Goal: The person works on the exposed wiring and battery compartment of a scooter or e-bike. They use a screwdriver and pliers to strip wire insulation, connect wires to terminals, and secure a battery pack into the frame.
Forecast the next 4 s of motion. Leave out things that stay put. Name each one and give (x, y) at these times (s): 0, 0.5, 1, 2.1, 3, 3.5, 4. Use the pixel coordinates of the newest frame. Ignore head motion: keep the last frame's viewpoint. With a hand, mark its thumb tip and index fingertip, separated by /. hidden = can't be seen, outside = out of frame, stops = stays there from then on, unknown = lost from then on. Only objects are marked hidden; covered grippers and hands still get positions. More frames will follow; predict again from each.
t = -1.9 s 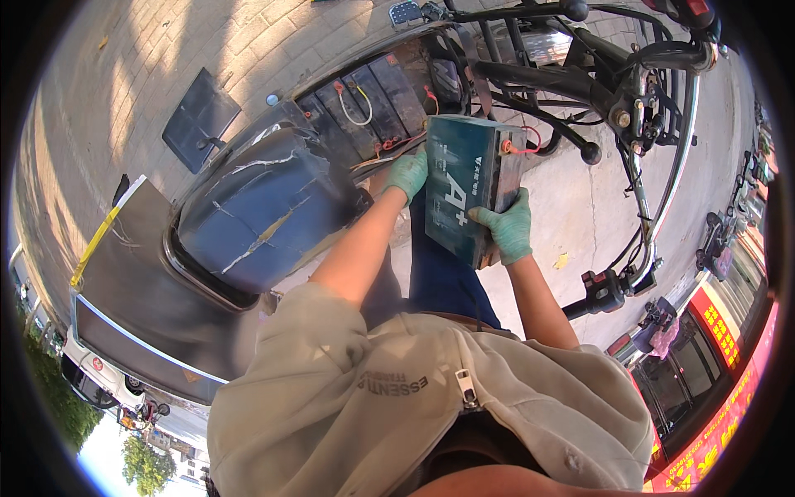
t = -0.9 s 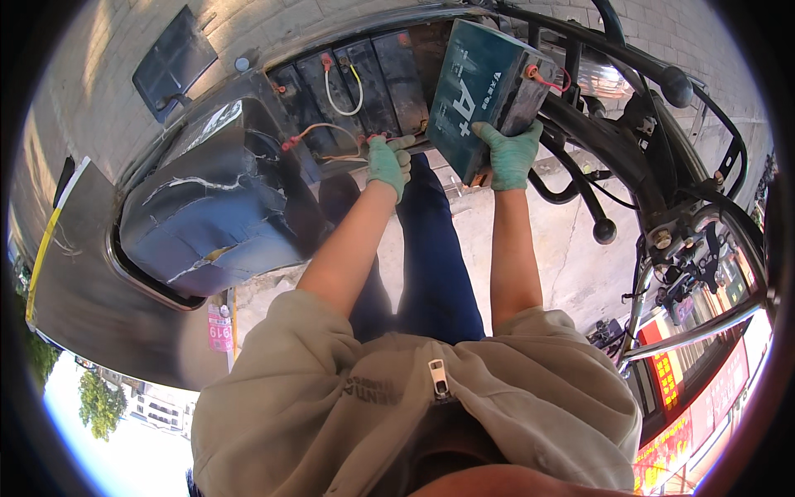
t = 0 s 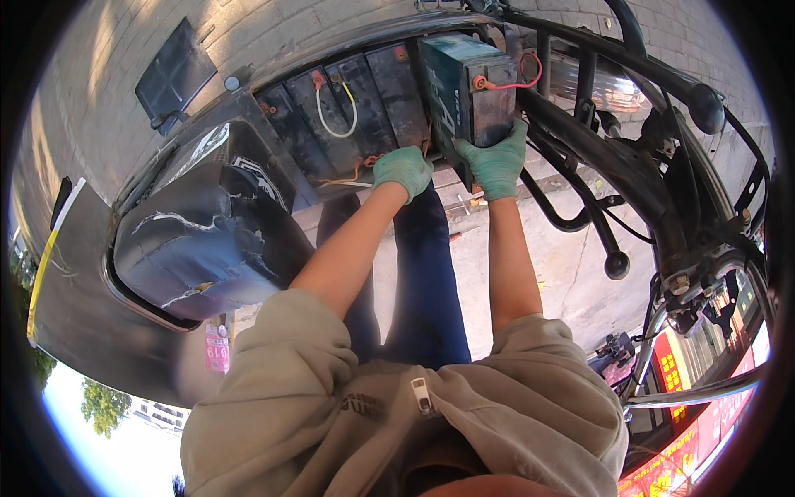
dark green lead-acid battery: (468, 89) (472, 92) (477, 89) (439, 85) stops
orange wire with red terminal cap: (370, 163) (418, 178) (442, 101) (417, 108) (407, 187) (381, 125) (409, 113)
left hand: (425, 163)/(414, 163) (422, 207)/(400, 210) (443, 124)/(438, 121) (427, 129)/(419, 141) (414, 234)/(410, 231) (427, 140)/(436, 155) (439, 107)/(433, 95)
right hand: (456, 140)/(499, 118) (457, 137)/(503, 123) (456, 140)/(502, 126) (448, 132)/(462, 112) (416, 214)/(415, 187) (424, 176)/(429, 161) (482, 153)/(481, 140)

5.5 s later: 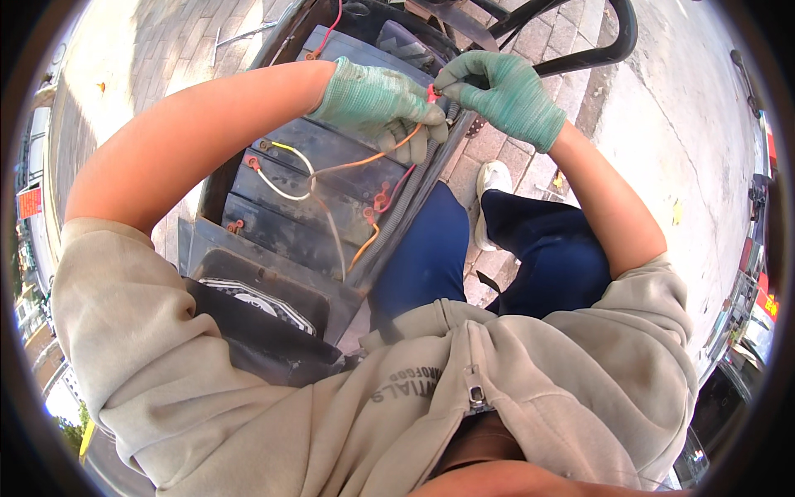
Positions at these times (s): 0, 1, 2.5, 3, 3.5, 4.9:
orange wire with red terminal cap: (400, 142) (410, 143) (426, 127) (427, 123) (424, 116) (417, 115)
left hand: (451, 119)/(438, 145) (339, 199)/(348, 190) (399, 157)/(422, 128) (404, 146)/(422, 127) (401, 140)/(418, 123) (389, 148)/(414, 124)
right hand: (446, 88)/(442, 82) (442, 113)/(441, 110) (436, 113)/(436, 106) (432, 108)/(434, 103) (513, 61)/(507, 66) (558, 247)/(563, 250)

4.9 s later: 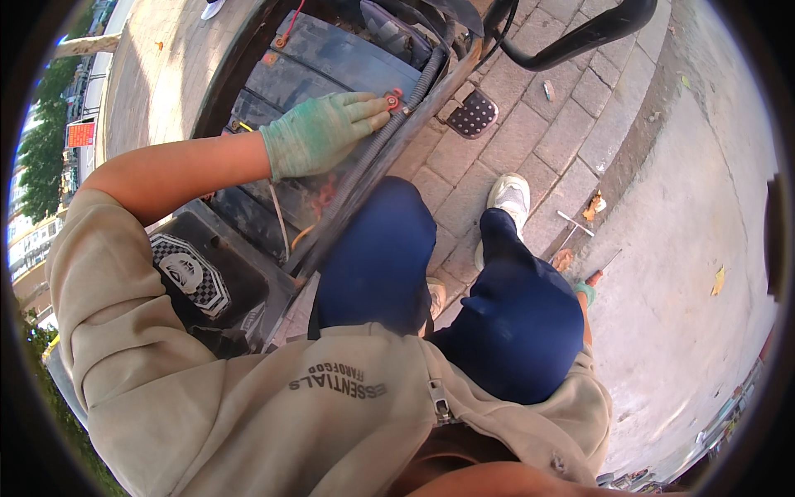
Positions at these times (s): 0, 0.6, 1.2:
orange wire with red terminal cap: (390, 103) (398, 106) (408, 110)
screwdriver with reddish-brown handle: (598, 275) (623, 207) (410, 61)
left hand: (354, 138)/(385, 113) (344, 147)/(390, 117) (383, 149)/(399, 124)
right hand: (579, 288)/(584, 294) (651, 227)/(670, 202) (432, 65)/(429, 27)

